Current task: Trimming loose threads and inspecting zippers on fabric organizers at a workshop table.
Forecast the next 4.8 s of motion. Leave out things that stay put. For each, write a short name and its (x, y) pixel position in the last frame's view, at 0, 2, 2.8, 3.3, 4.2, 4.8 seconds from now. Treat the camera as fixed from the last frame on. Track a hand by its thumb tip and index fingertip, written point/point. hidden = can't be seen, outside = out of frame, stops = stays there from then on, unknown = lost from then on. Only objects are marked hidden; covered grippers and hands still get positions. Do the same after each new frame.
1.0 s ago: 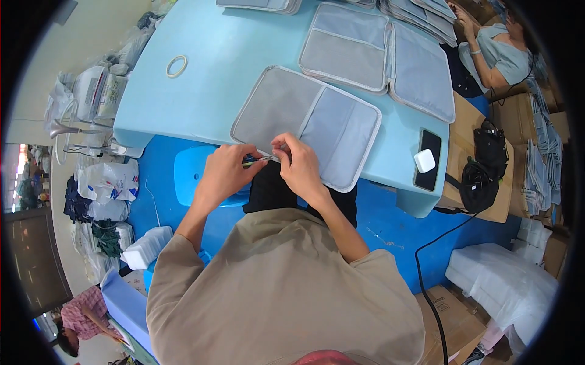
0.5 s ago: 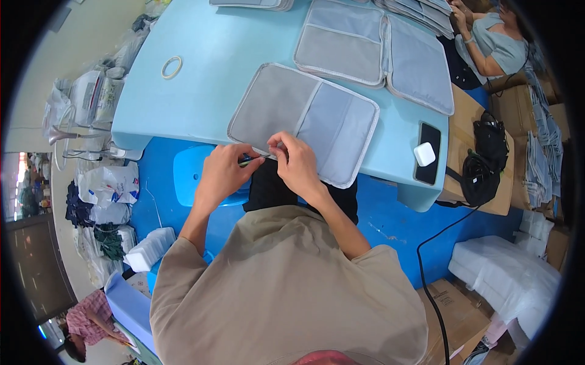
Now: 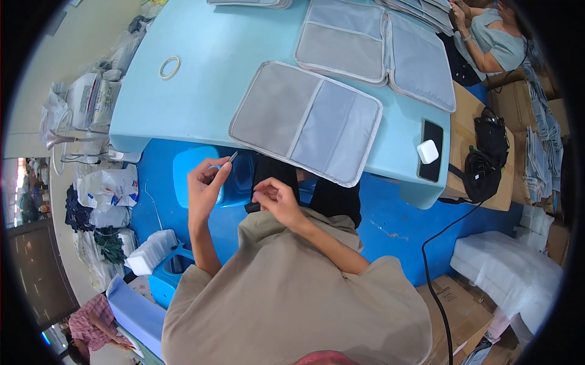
green and blue thread snips: (225, 163) (261, 166) (258, 179) (258, 154) (268, 160) (263, 163)
left hand: (230, 166)/(230, 162) (269, 166)/(264, 160) (265, 178)/(261, 170) (269, 155)/(257, 143) (273, 163)/(266, 155) (271, 163)/(265, 156)
right hand: (255, 194)/(255, 190) (285, 161)/(279, 164) (303, 171)/(292, 158) (301, 159)/(291, 156) (308, 164)/(302, 164) (302, 161)/(295, 158)

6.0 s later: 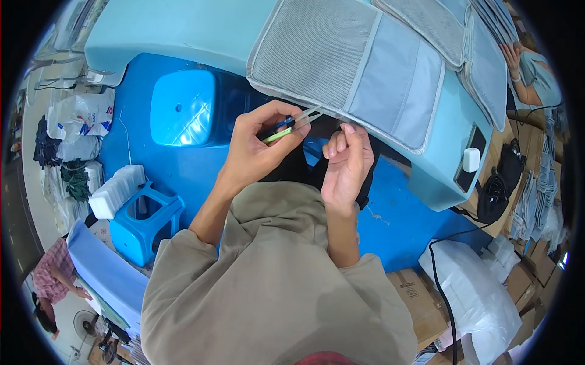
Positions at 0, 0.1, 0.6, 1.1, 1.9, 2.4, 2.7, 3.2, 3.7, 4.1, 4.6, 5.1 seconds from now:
green and blue thread snips: (290, 125) (291, 127) (286, 129) (306, 129) (309, 125) (299, 132) (261, 112) (266, 115) (278, 131) (296, 128) stops
left hand: (302, 130)/(299, 118) (303, 132)/(300, 120) (300, 135)/(295, 120) (319, 134)/(310, 119) (321, 129)/(314, 121) (310, 138)/(306, 127) (262, 120)/(264, 111) (266, 120)/(270, 109) (286, 132)/(282, 117) (307, 130)/(299, 118) (307, 127)/(299, 115) (302, 127)/(295, 117)
right hand: (348, 126)/(341, 129) (350, 126)/(339, 124) (343, 121)/(334, 115) (345, 124)/(339, 120) (344, 123)/(340, 121) (345, 134)/(342, 134) (334, 139)/(329, 135) (310, 112)/(309, 107) (322, 120)/(316, 115) (322, 121)/(315, 118) (320, 121)/(314, 114) (323, 121)/(319, 116)

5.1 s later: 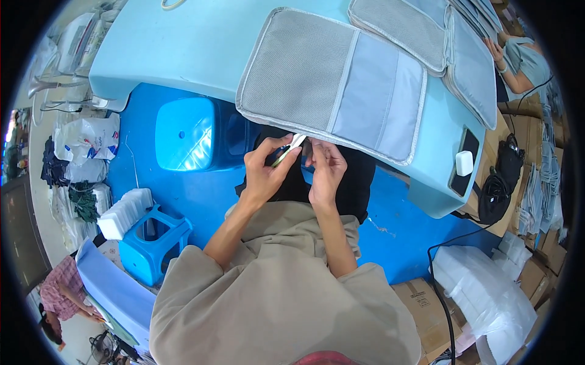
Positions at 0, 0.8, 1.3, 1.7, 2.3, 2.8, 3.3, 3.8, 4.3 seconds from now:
green and blue thread snips: (288, 150) (266, 153) (272, 155) (287, 150) stops
left hand: (295, 150)/(287, 141) (274, 153)/(264, 143) (279, 153)/(270, 142) (295, 152)/(291, 140) (300, 152)/(296, 142) stops

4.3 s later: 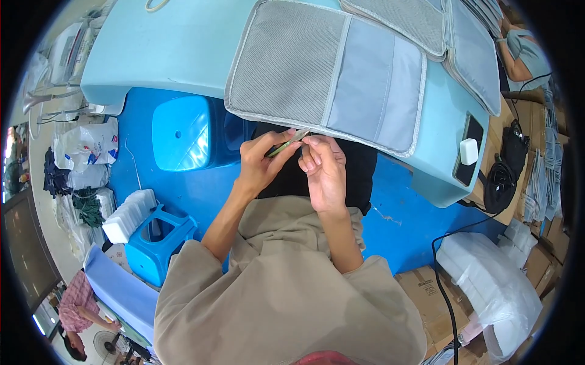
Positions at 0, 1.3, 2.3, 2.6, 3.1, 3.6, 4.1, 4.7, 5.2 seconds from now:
green and blue thread snips: (287, 144) (275, 162) (213, 36) stops
left hand: (297, 146)/(288, 136) (282, 162)/(270, 144) (267, 132)/(268, 128) (365, 271)/(367, 276) (374, 292)/(378, 295) (370, 294)/(375, 295) (357, 229)/(355, 222) (255, 110)/(258, 105) (273, 121)/(266, 115)
right hand: (314, 141)/(307, 138) (309, 136)/(306, 136) (340, 172)/(343, 175) (339, 173)/(344, 176) (340, 172)/(344, 176) (340, 173)/(344, 175) (341, 172)/(345, 175) (289, 154)/(292, 148) (312, 157)/(311, 155)

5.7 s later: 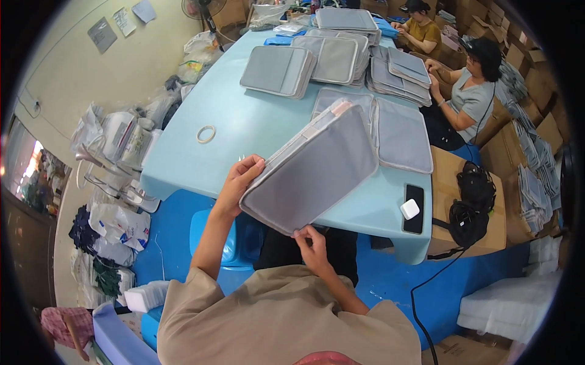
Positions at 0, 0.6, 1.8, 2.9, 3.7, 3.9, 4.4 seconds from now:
grey fabric organizer with mesh pocket: (311, 169) (311, 188) (314, 187) (318, 191) stops
green and blue thread snips: (242, 170) (242, 170) (234, 169) (261, 203) (258, 202) (258, 202) (260, 193)
left hand: (264, 161)/(265, 170) (263, 195)/(260, 199) (231, 169)/(232, 169) (269, 206)/(261, 198) (266, 203)/(259, 201) (265, 203)/(259, 202) (266, 191)/(269, 199)
right hand: (296, 233)/(300, 237) (333, 232)/(339, 241) (274, 197)/(271, 193) (283, 195)/(284, 193) (279, 192)/(280, 191) stops

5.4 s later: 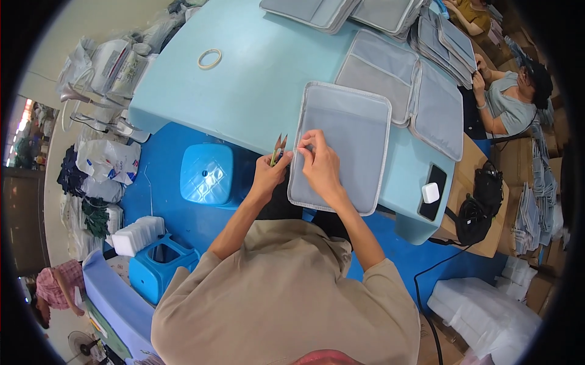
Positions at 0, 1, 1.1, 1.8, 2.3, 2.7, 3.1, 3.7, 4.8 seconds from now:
green and blue thread snips: (278, 151) (285, 152) (285, 152) (283, 165) (285, 165) (283, 162) (266, 148) (285, 147) (264, 108)
left hand: (290, 153)/(285, 164) (298, 155)/(297, 162) (298, 155)/(297, 162) (289, 169)/(284, 161) (291, 170)/(284, 161) (290, 167)/(284, 159) (267, 148)/(274, 151) (296, 151)/(291, 158) (270, 131)/(267, 118)
right hand: (305, 148)/(308, 137) (308, 160)/(306, 150) (308, 159)/(306, 151) (310, 156)/(314, 153) (311, 157)/(314, 156) (311, 157)/(312, 157) (331, 231)/(335, 229) (324, 235)/(331, 230) (318, 219)/(322, 212)

